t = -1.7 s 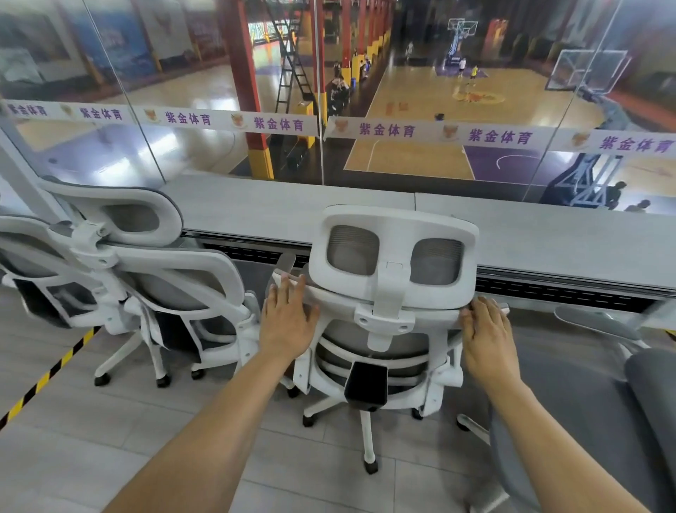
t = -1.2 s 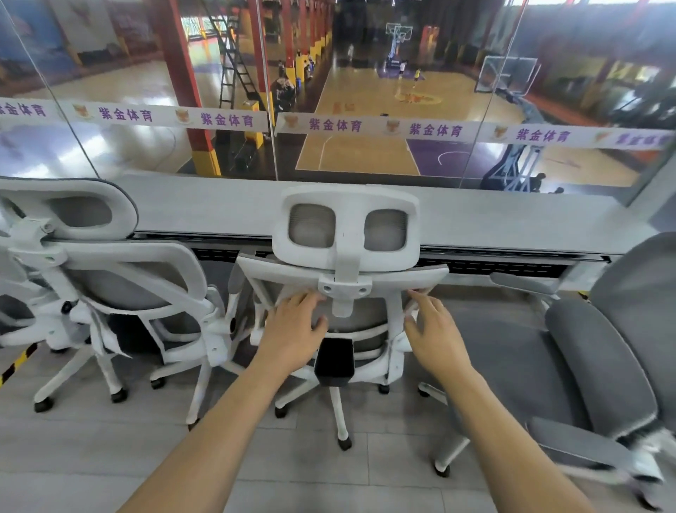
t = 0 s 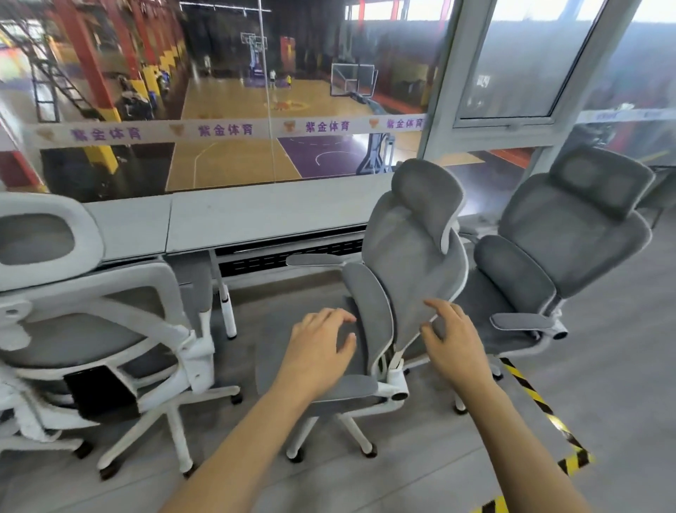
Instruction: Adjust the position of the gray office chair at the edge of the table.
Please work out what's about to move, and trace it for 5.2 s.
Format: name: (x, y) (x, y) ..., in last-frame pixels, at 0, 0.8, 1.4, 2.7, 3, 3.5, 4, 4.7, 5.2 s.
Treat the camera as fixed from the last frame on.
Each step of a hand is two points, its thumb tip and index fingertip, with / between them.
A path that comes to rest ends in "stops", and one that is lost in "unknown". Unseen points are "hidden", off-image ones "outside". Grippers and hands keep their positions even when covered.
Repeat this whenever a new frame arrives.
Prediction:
gray office chair with white frame: (386, 296) (378, 293) (372, 308) (346, 314) (332, 303) (327, 298) (286, 309) stops
left hand: (356, 327)/(358, 315) (481, 271)/(459, 265) (466, 290)/(457, 276) (330, 273)/(300, 267) (286, 260)/(263, 254) (286, 271)/(268, 249) (399, 304)/(398, 293) (593, 279)/(592, 272) (662, 254)/(656, 246)
right hand: (429, 322)/(427, 299) (491, 264)/(487, 250) (495, 266)/(486, 256) (433, 254)/(430, 260) (404, 245)/(402, 256) (393, 233)/(392, 230) (449, 276)/(444, 265) (641, 290)/(632, 282) outside

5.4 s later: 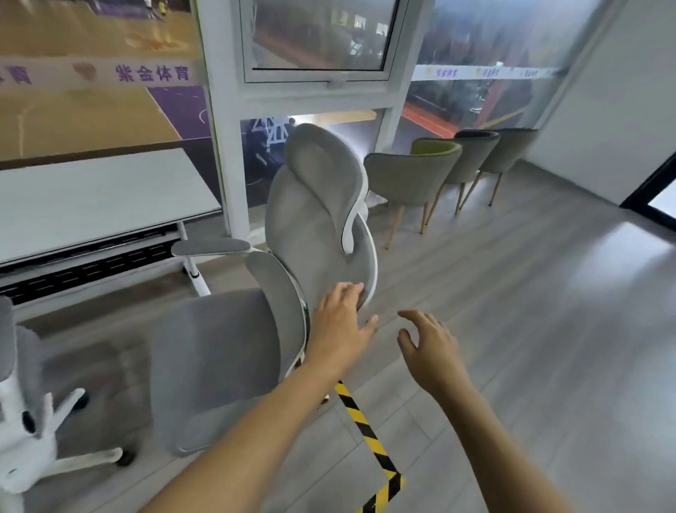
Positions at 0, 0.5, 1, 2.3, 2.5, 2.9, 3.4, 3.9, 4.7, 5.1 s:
gray office chair with white frame: (21, 413) (21, 413) (21, 413) (21, 413) (21, 413) (21, 413) outside outside outside outside
gray office chair with white frame: (301, 280) (321, 277) (299, 311) (179, 274) (168, 271) (70, 298) outside outside outside outside
left hand: (377, 310)/(361, 279) (368, 295)/(361, 261) (255, 396)/(255, 349) (74, 302)/(8, 279) (68, 307)/(13, 275) outside outside outside outside outside
right hand: (401, 327)/(399, 308) (390, 279)/(383, 266) (346, 263)/(351, 226) (182, 251)/(221, 230) (184, 248)/(220, 223) (99, 276)/(140, 238) outside outside outside outside/(11, 275)

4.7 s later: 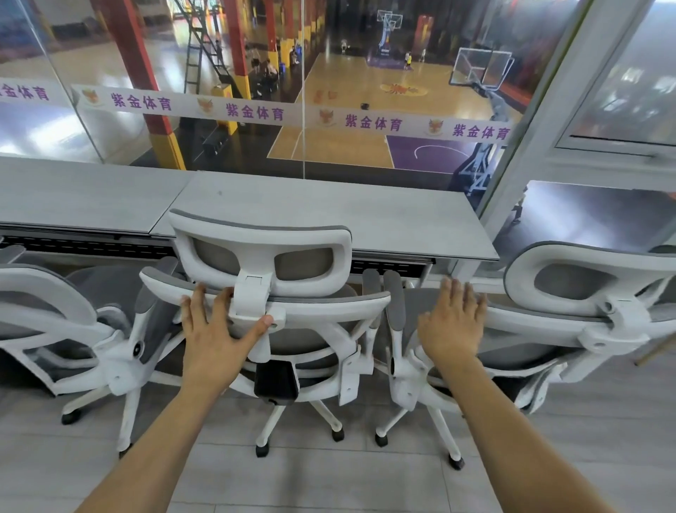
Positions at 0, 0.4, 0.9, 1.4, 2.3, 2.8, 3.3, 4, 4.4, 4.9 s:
gray office chair with large white headrest: (48, 328) (48, 328) (48, 328) (48, 328) outside outside (32, 311) (43, 305) stops
gray office chair with white frame: (539, 344) (541, 346) (69, 334) (69, 334) (69, 334) (69, 334) (69, 334) (69, 334) (69, 334) hidden
left hand: (267, 318)/(230, 289) (268, 319)/(231, 290) (256, 326)/(229, 294) (105, 375)/(111, 349) outside outside outside outside outside outside
right hand: (430, 310)/(452, 278) (444, 327)/(465, 291) (399, 343)/(409, 316) (247, 385)/(253, 364) outside outside (25, 261)/(36, 268) (10, 259)/(27, 269) (17, 264)/(42, 269) outside/(24, 251)

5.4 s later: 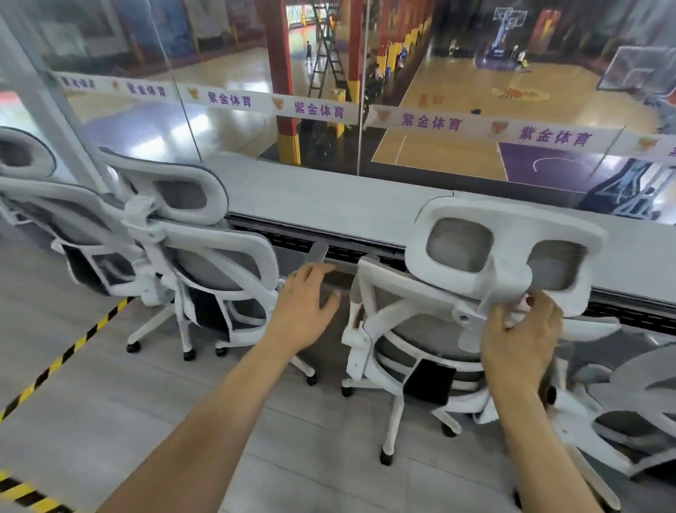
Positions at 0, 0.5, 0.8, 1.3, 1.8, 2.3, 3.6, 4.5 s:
gray mesh office chair: (201, 264) (201, 264) (204, 264) (204, 267) (207, 271) (209, 269) (134, 240) (42, 202)
gray mesh office chair: (69, 227) (69, 227) (69, 227) (69, 227) (69, 227) (69, 227) (69, 227) (39, 211)
left hand: (336, 290)/(332, 266) (187, 272)/(190, 252) (146, 244)/(137, 222) (133, 234)/(118, 213) (135, 240)/(136, 217) (156, 238)/(148, 211) (62, 236)/(68, 212) outside
right hand: (504, 305)/(527, 292) (308, 275)/(321, 250) (223, 244)/(233, 223) (198, 241)/(222, 236) (214, 254)/(235, 247) (226, 251)/(247, 243) (112, 236)/(126, 223) (35, 186)/(54, 179)

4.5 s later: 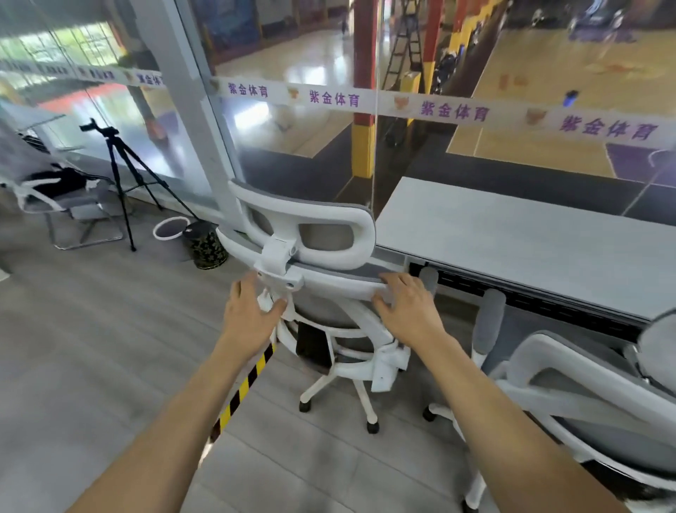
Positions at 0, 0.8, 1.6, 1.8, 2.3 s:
gray mesh office chair: (586, 407) (586, 407) (586, 407) (586, 407) outside
gray mesh office chair: (312, 296) (320, 308) (313, 310) (307, 312) (329, 309)
left hand: (284, 299)/(257, 271) (302, 295)/(286, 260) (302, 304)/(285, 272) (311, 323)/(305, 292) (429, 350)/(443, 307)
right hand: (375, 294)/(383, 275) (399, 317)/(416, 307) (424, 338)/(446, 310) (460, 367)/(483, 339) (556, 386)/(586, 348)

